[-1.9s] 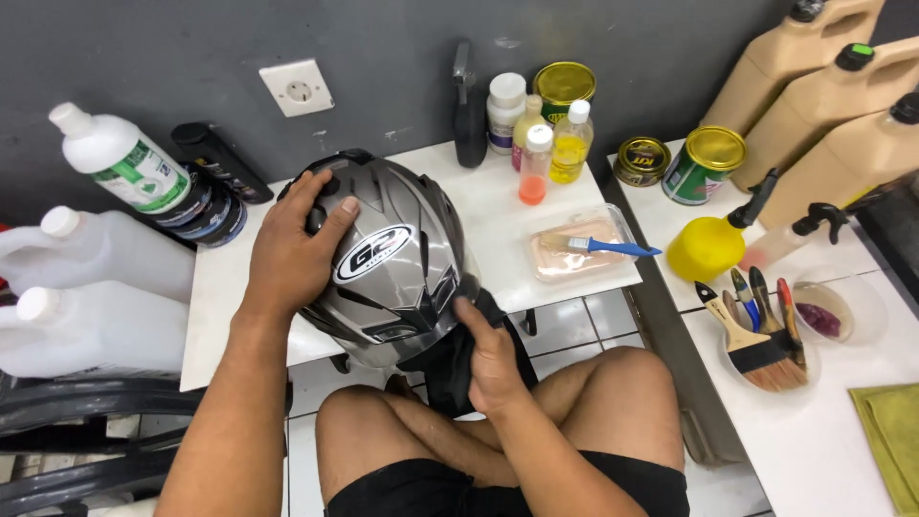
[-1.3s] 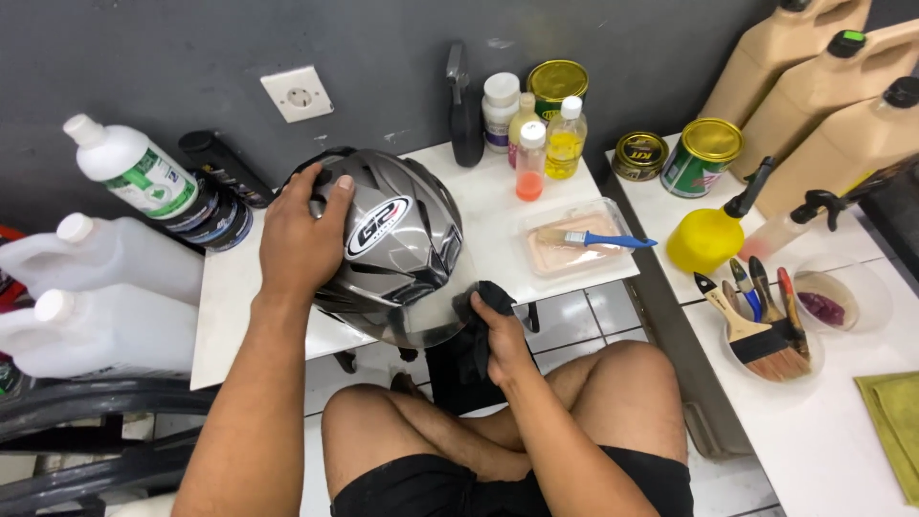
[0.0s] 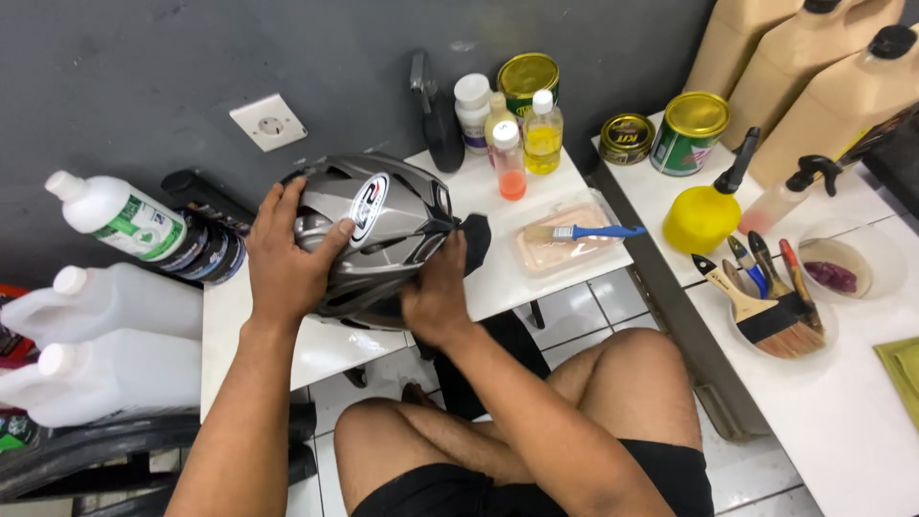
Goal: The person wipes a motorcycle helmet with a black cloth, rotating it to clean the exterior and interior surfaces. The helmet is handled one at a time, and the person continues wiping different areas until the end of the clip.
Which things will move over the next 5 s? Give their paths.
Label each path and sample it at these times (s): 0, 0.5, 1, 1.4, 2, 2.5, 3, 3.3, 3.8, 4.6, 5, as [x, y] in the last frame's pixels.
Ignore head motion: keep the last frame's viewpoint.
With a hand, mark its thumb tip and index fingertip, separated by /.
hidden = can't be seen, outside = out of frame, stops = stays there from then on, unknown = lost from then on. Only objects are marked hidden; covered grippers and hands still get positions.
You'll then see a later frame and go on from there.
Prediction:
gray motorcycle helmet: [373, 241] [381, 242] [377, 241] [374, 245] [366, 247] [327, 288] [321, 291] [349, 280] [366, 270] [362, 259] [368, 279]
black cloth: [468, 247] [441, 308] [469, 274] [483, 249] [453, 297] [402, 246] [383, 252] [384, 299] [374, 315] [397, 358] [442, 401]
left hand: [353, 221]/[302, 177] [361, 224]/[310, 181] [360, 223]/[307, 182] [358, 227]/[307, 185] [330, 229]/[285, 192] [212, 379]/[244, 321] [338, 400]/[319, 367] [388, 396]/[397, 395] [416, 384]/[428, 397] [359, 363]/[385, 339] [355, 344]/[378, 326]
right hand: [399, 271]/[404, 231] [403, 351]/[389, 316] [433, 300]/[446, 263] [452, 242]/[454, 212] [458, 255]/[449, 259] [364, 266]/[374, 257] [352, 298]/[356, 282] [366, 337]/[382, 325] [369, 345]/[403, 321] [416, 376]/[415, 366] [439, 452]/[449, 448]

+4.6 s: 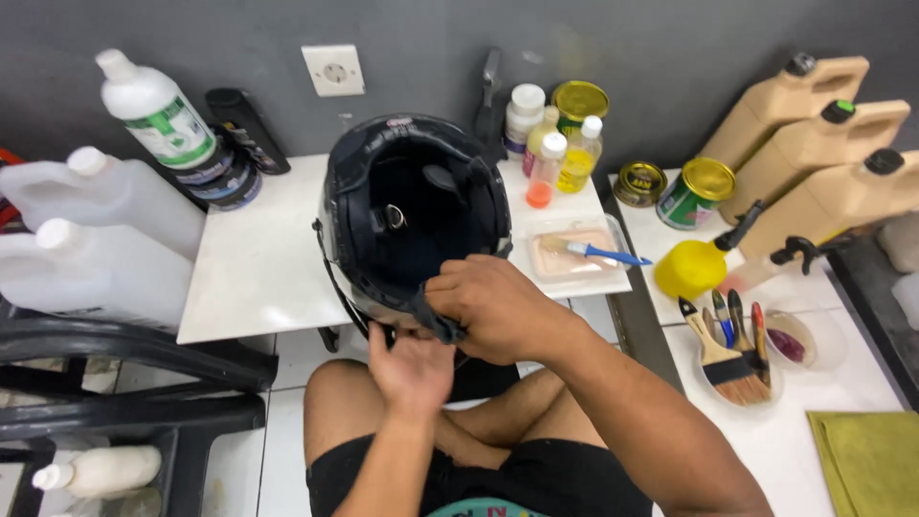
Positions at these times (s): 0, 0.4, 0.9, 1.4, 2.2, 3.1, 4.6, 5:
gray motorcycle helmet: [414, 223] [408, 243] [423, 240] [415, 235] [376, 226] [368, 216] [435, 199] [439, 216]
black cloth: [437, 316] [472, 362] [466, 348] [430, 326] [444, 324] [395, 376] [503, 288] [505, 301]
left hand: [372, 321]/[402, 305] [366, 305]/[389, 294] [382, 332]/[395, 321] [393, 356]/[397, 336] [429, 361]/[425, 323] [392, 277]/[432, 276] [438, 193]/[438, 208] [457, 258]/[444, 221]
right hand: [447, 337]/[455, 325] [462, 405]/[469, 405] [470, 368]/[477, 354] [400, 349]/[405, 343] [435, 343]/[455, 324] [374, 421]/[383, 366] [503, 252]/[485, 241] [503, 278]/[489, 274]

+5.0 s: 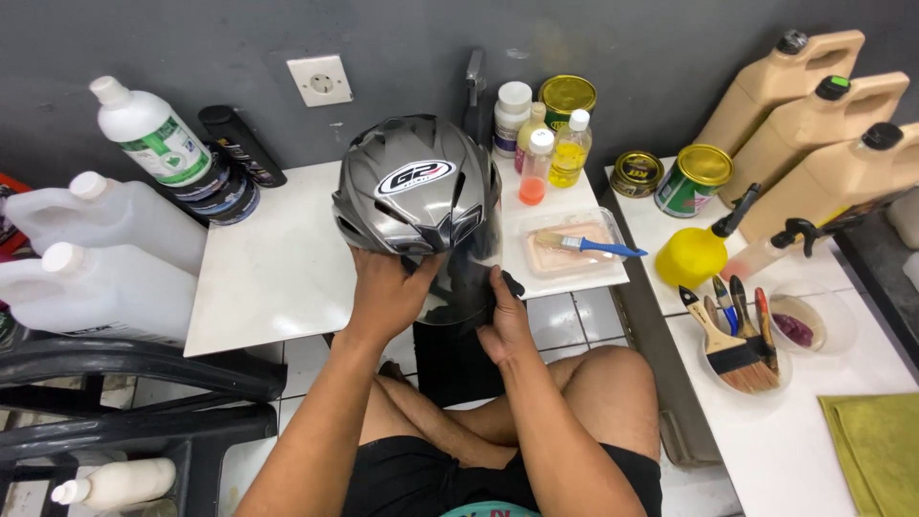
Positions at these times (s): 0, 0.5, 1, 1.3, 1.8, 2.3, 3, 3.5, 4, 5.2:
gray motorcycle helmet: [416, 208] [428, 210] [428, 210] [428, 210] [420, 185] [417, 163] [427, 159] [422, 161] [422, 160] [400, 171]
black cloth: [495, 290] [495, 309] [486, 349] [474, 361] [508, 290] [456, 151] [483, 164] [483, 156] [452, 192] [475, 207]
left hand: [436, 248]/[422, 213] [461, 318]/[418, 272] [470, 337]/[473, 334] [451, 316]/[423, 287] [403, 186]/[392, 142] [415, 134]/[406, 88] [428, 141]/[415, 90] [430, 136]/[405, 91] [413, 148]/[395, 100] [345, 184]/[352, 120]
right hand: [491, 267]/[479, 264] [502, 271]/[506, 292] [526, 327]/[500, 318] [508, 339]/[476, 330] [548, 284]/[518, 257] [422, 149]/[453, 125] [432, 151]/[443, 131] [466, 187]/[484, 150] [415, 235]/[388, 178] [475, 204]/[479, 203]

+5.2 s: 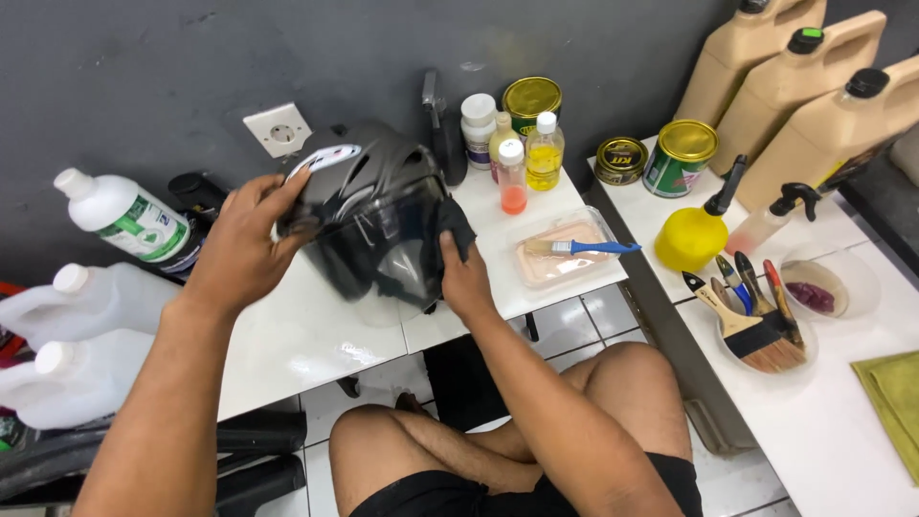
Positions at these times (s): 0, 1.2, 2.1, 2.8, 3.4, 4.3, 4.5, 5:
gray motorcycle helmet: [370, 208] [367, 222] [366, 227] [350, 223] [342, 229] [327, 258] [330, 255] [332, 248]
black cloth: [454, 230] [451, 187] [441, 286] [387, 183] [378, 296] [400, 274] [326, 287] [314, 298]
left hand: [312, 235]/[307, 171] [334, 299]/[344, 233] [341, 299]/[343, 231] [310, 275]/[341, 251] [285, 282]/[323, 259] [236, 317]/[288, 274] [262, 313]/[301, 277] [248, 314]/[290, 283]
right hand: [451, 228]/[458, 223] [447, 210]/[449, 224] [453, 275]/[455, 278] [349, 201]/[346, 167] [419, 331]/[380, 311] [385, 338]/[370, 309] [286, 336]/[261, 298] [290, 353]/[254, 312]

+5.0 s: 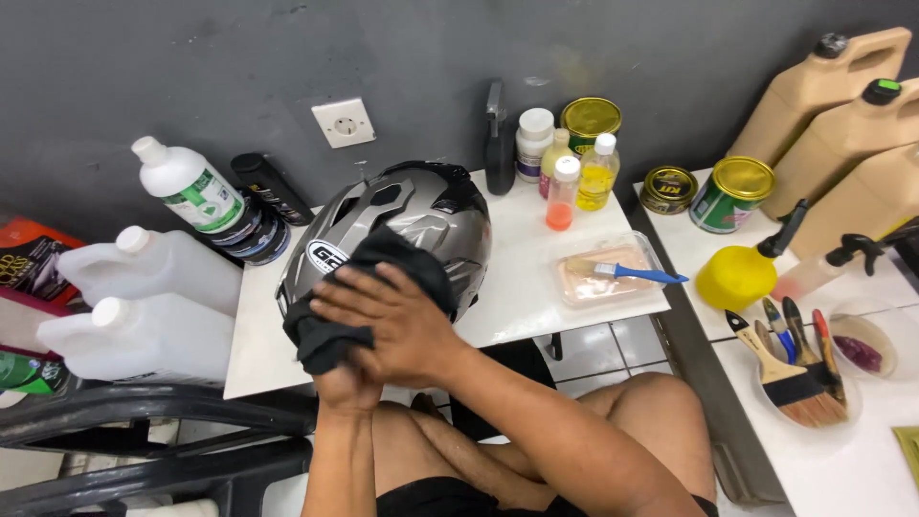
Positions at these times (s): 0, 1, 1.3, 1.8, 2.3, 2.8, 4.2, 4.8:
gray motorcycle helmet: [388, 247] [386, 259] [391, 263] [391, 269] [390, 266] [392, 260] [393, 250] [397, 262]
black cloth: [370, 294] [473, 228] [481, 209] [436, 207] [418, 203] [518, 262] [474, 276] [444, 262]
left hand: [304, 301]/[345, 276] [272, 268]/[337, 264] [268, 262]/[328, 258] [371, 295]/[365, 284] [372, 300]/[366, 290] [316, 272]/[312, 274] [356, 207]/[334, 199] [365, 209]/[358, 178]
right hand: [341, 345]/[315, 300] [444, 256]/[458, 235] [483, 225]/[475, 207] [357, 228]/[383, 230] [357, 220]/[370, 218] [506, 245]/[515, 263] [477, 299]/[484, 265] [450, 285]/[442, 242]

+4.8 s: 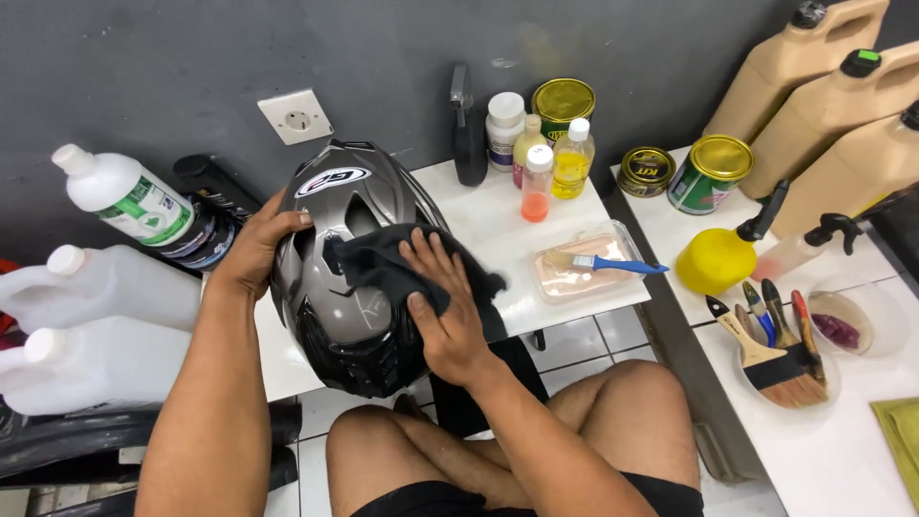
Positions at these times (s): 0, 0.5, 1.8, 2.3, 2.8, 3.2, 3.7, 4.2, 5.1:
black cloth: [409, 270] [452, 252] [418, 318] [453, 316] [534, 344] [507, 408] [494, 458] [491, 450] [499, 469]
left hand: [318, 215]/[311, 178] [322, 217]/[318, 173] [313, 229]/[314, 183] [310, 221]/[314, 187] [316, 219]/[296, 198] [390, 370]/[373, 346] [477, 465]/[438, 409] [484, 473]/[465, 422] [478, 439]/[448, 454]
right hand: [417, 295]/[406, 248] [435, 262]/[425, 254] [418, 370]/[434, 290] [455, 335]/[458, 289] [558, 336]/[526, 322] [557, 380]/[515, 344] [506, 438]/[513, 399] [505, 456]/[516, 374] [603, 432]/[517, 458]

